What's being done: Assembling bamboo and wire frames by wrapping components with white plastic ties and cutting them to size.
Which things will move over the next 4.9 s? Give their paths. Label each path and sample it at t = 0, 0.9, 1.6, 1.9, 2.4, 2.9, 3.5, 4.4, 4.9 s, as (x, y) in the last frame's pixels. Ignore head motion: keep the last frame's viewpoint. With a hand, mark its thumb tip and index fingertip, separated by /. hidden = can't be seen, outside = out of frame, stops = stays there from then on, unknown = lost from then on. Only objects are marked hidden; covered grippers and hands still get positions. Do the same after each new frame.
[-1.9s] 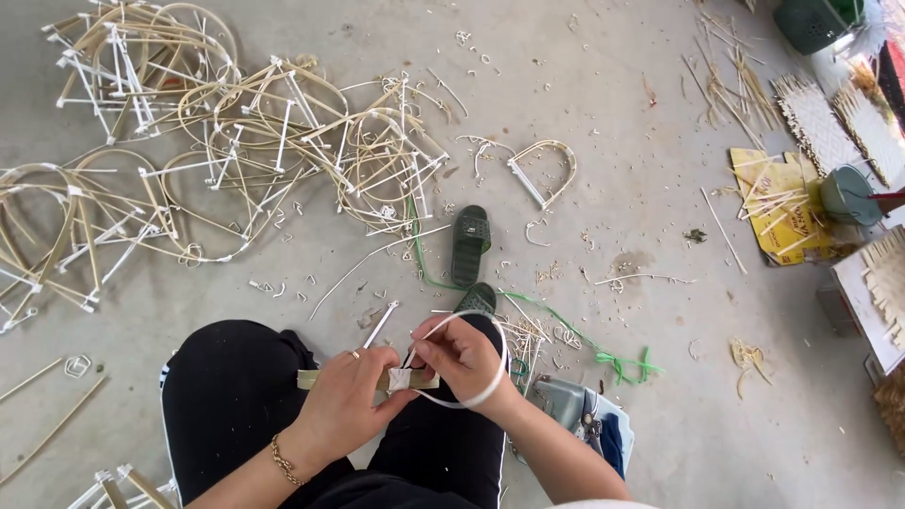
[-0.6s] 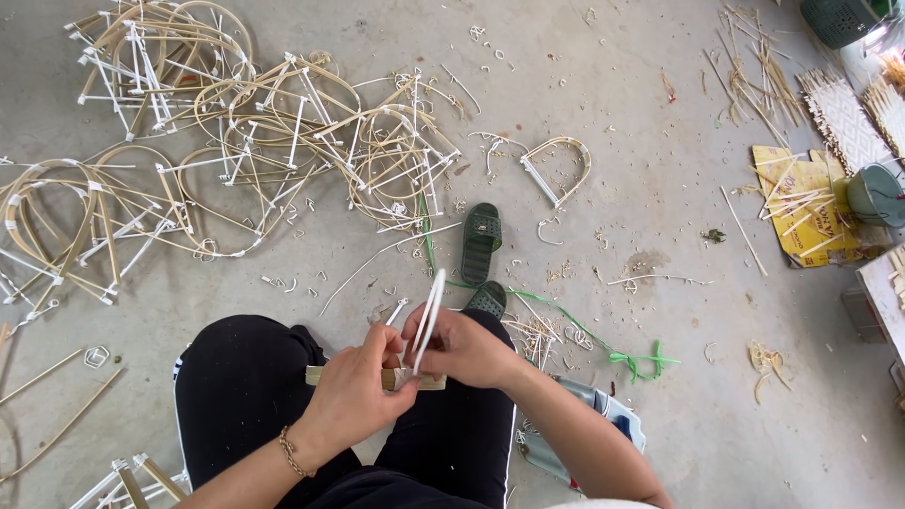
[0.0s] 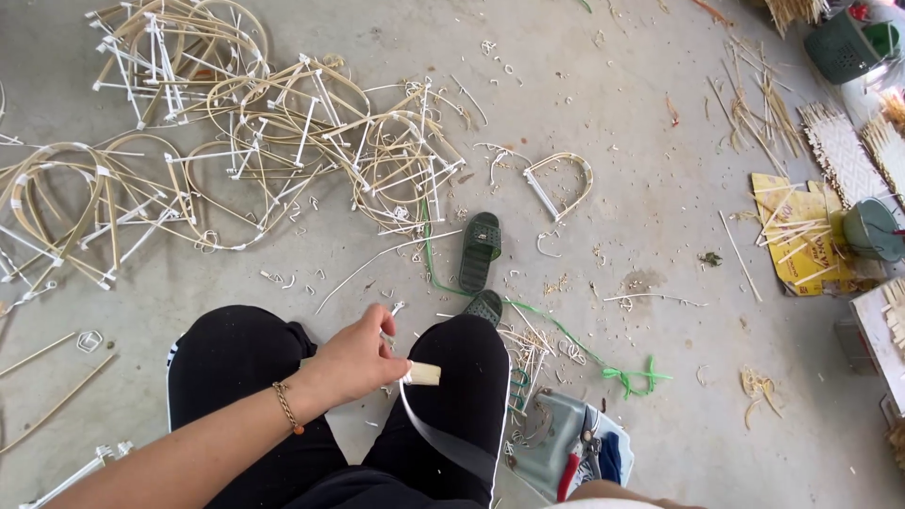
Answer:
arched bamboo frame with white crossbars: (403, 372) (363, 346) (412, 357) (406, 348) (318, 235) (390, 260) (366, 271) (482, 361) (472, 360)
white plastic binding strip: (431, 438) (485, 275) (476, 418) (464, 396) hidden hidden (436, 289) (418, 355) (397, 339)
left hand: (402, 365)/(387, 335) (432, 365)/(418, 352) (398, 363)/(415, 332) (385, 347)/(408, 320) (221, 210)/(224, 203) (344, 296)/(361, 293) (357, 327)/(364, 322) (389, 339)/(397, 333) (392, 337)/(403, 335)
right hand: (455, 422)/(466, 408) (452, 342)/(455, 338) (445, 402)/(443, 395) (442, 363)/(435, 360) (392, 430)/(401, 407) (429, 341)/(401, 307) (527, 282)/(517, 272) (402, 355)/(402, 350) (400, 355)/(395, 339)

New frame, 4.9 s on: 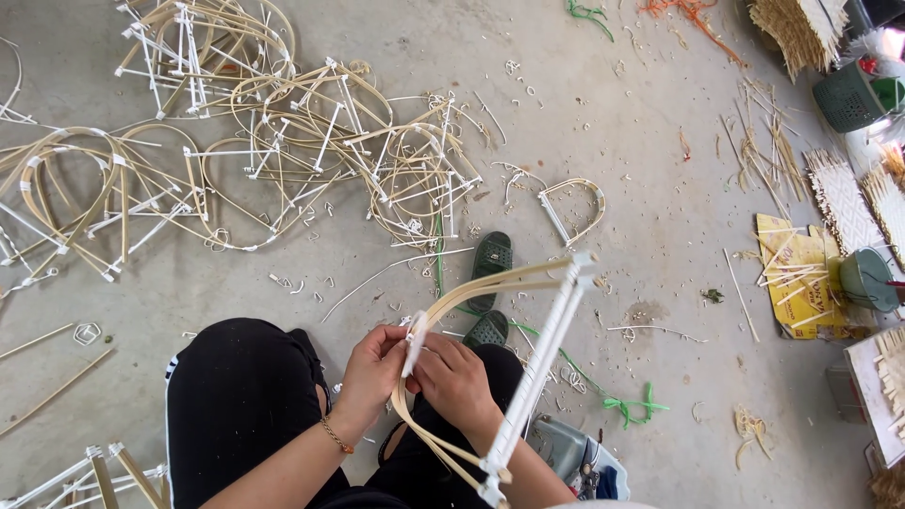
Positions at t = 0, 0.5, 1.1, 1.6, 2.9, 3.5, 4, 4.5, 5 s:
arched bamboo frame with white crossbars: (488, 370) (422, 311) (455, 342) (466, 347) (498, 367) (441, 340) (416, 358) (363, 372) (341, 425)
white plastic binding strip: (414, 344) (413, 353) (411, 364) (434, 382) (429, 328) (451, 393) (461, 341) (469, 339) (500, 381)
left hand: (407, 340)/(417, 339) (403, 350)/(410, 340) (405, 346)/(415, 345) (407, 347)/(415, 344) (412, 328)/(418, 319) (411, 331)/(421, 328) (415, 341)/(426, 334) (409, 359)/(414, 347) (356, 460)/(362, 456)
right hand: (416, 360)/(414, 344) (426, 343)/(424, 321) (423, 336)/(419, 318) (433, 337)/(432, 330) (432, 331)/(433, 324) (439, 331)/(444, 320) (456, 338)/(453, 332) (500, 343)/(502, 327) (469, 463)/(487, 463)

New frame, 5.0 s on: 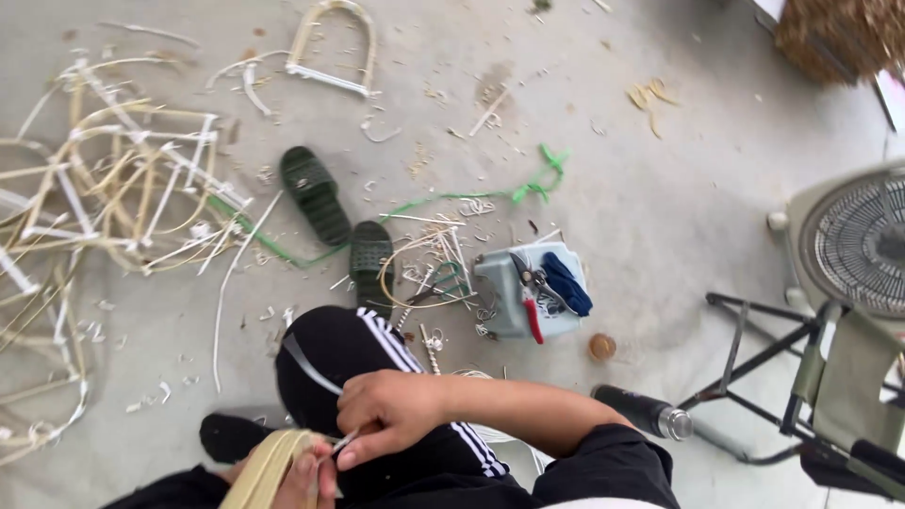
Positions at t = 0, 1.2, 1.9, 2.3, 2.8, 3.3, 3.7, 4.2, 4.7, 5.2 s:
arched bamboo frame with white crossbars: (276, 467) (110, 385) (243, 325) (95, 377) (129, 294) (156, 301) (168, 311) (237, 367) (260, 324) (284, 324)
white plastic binding strip: (314, 375) (321, 288) hidden hidden (229, 307) stops
green-handled scissors: (443, 280) (423, 357) (406, 307) hidden hidden hidden hidden hidden hidden hidden
left hand: (313, 477)/(319, 465) (232, 325)/(298, 309) (91, 309)/(109, 290) outside (67, 401)/(53, 379) (92, 387)/(107, 365) (118, 401)/(123, 376) (161, 436)/(155, 416) (194, 483)/(149, 449) (207, 445)/(183, 407)
right hand: (346, 467)/(374, 437) (396, 352)/(399, 319) (405, 313)/(404, 275) (255, 346)/(234, 298) (259, 252)/(240, 259) (254, 244)/(245, 261) (257, 260)/(244, 274) (320, 352)/(307, 337) (330, 299)/(302, 299) (332, 311)/(304, 307)

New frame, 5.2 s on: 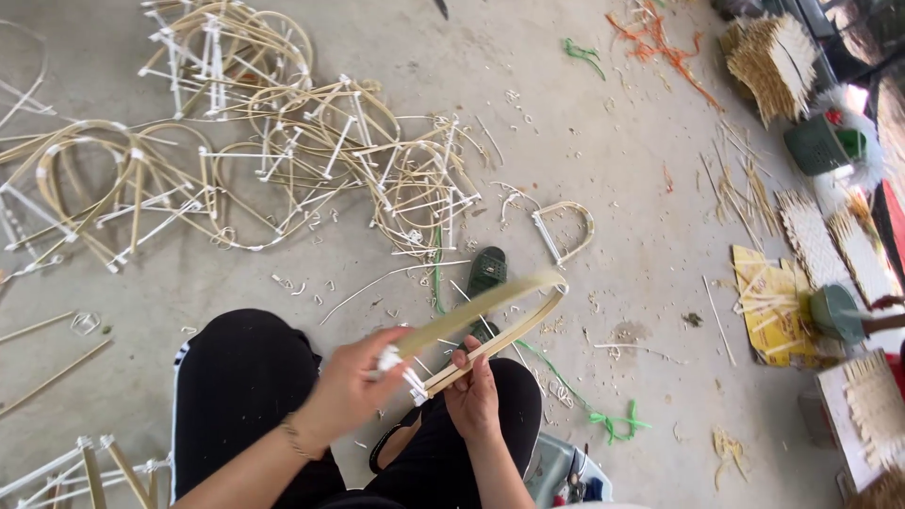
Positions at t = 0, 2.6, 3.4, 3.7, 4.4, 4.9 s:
arched bamboo frame with white crossbars: (474, 336) (395, 386) (381, 369) (370, 379) stops
long white plastic binding strip: (385, 276) (486, 237) (464, 368) (468, 430) (480, 435) (477, 433)
left hand: (402, 362)/(405, 330) (369, 388)/(370, 361) (380, 352)/(380, 333) (369, 363)/(363, 339) (370, 369)/(360, 345) (371, 371)/(373, 347)
right hand: (486, 357)/(466, 339) (480, 249)/(468, 247) (413, 378)/(416, 369) (380, 388)/(390, 386) (388, 397)/(387, 383) (384, 393)/(383, 381)

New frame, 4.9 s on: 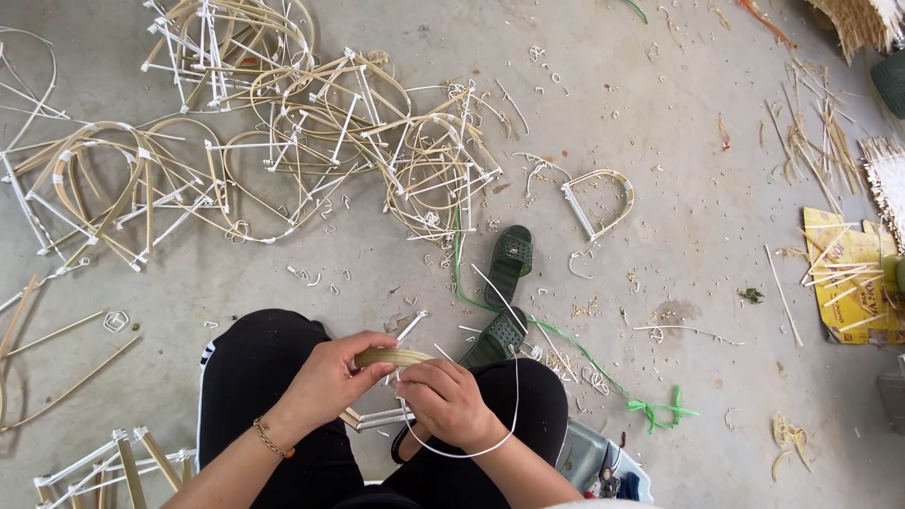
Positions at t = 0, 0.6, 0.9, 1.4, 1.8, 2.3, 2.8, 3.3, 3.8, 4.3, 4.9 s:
arched bamboo frame with white crossbars: (389, 379) (411, 386) (403, 379) (413, 376) (415, 375) (402, 379) (392, 386) (405, 386) (395, 388) (400, 387) (410, 387)
long white plastic binding strip: (502, 438) (369, 300) (446, 373) (424, 384) (407, 392) (384, 403) (480, 429) (397, 349) (459, 422) (447, 380) (425, 275)
left hand: (391, 371)/(394, 344) (392, 394)/(394, 360) (390, 376)/(394, 356) (391, 371)/(395, 355) (385, 364)/(393, 344) (396, 378)/(398, 365) (390, 395)/(400, 372) (386, 390)/(394, 364) (390, 397)/(391, 379) (390, 390)/(394, 368) (394, 401)/(397, 372)
right hand: (404, 395)/(401, 385) (386, 356)/(393, 363) (415, 376)/(419, 375) (497, 457)/(487, 435) (516, 347)/(513, 322) (410, 422)/(391, 398) (414, 373)/(423, 380) (402, 351)/(411, 360) (409, 359)/(416, 359) (420, 371)/(420, 370) (402, 334)/(411, 349)

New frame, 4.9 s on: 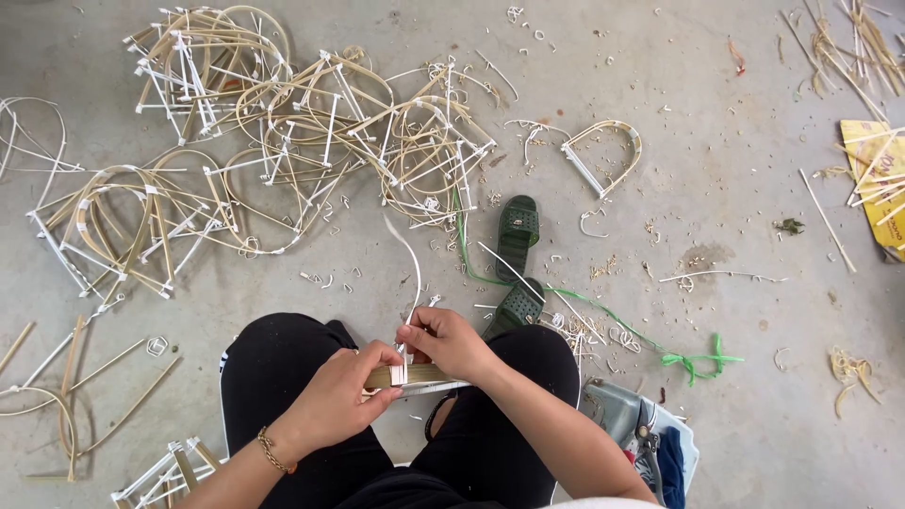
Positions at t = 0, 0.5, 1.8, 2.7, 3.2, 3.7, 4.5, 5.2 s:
arched bamboo frame with white crossbars: (410, 379) (422, 376) (415, 293) (424, 296) (417, 292) (423, 294) (392, 283) (417, 291)
long white plastic binding strip: (416, 269) (420, 262) (449, 293) (398, 332) (444, 298) (439, 304) (430, 313) (439, 312)
left hand: (396, 394)/(396, 366) (376, 382)/(406, 352) (378, 323)/(406, 343) (390, 326)/(417, 335) (393, 331)/(411, 341) (393, 326)/(415, 337) (392, 320)/(406, 343) (389, 322)/(409, 331)
right hand: (399, 329)/(411, 342) (398, 328)/(406, 342) (421, 318)/(422, 305) (403, 332)/(404, 318) (410, 341)/(406, 324) (416, 341)/(418, 327) (410, 326)/(402, 314) (418, 344)/(415, 336)

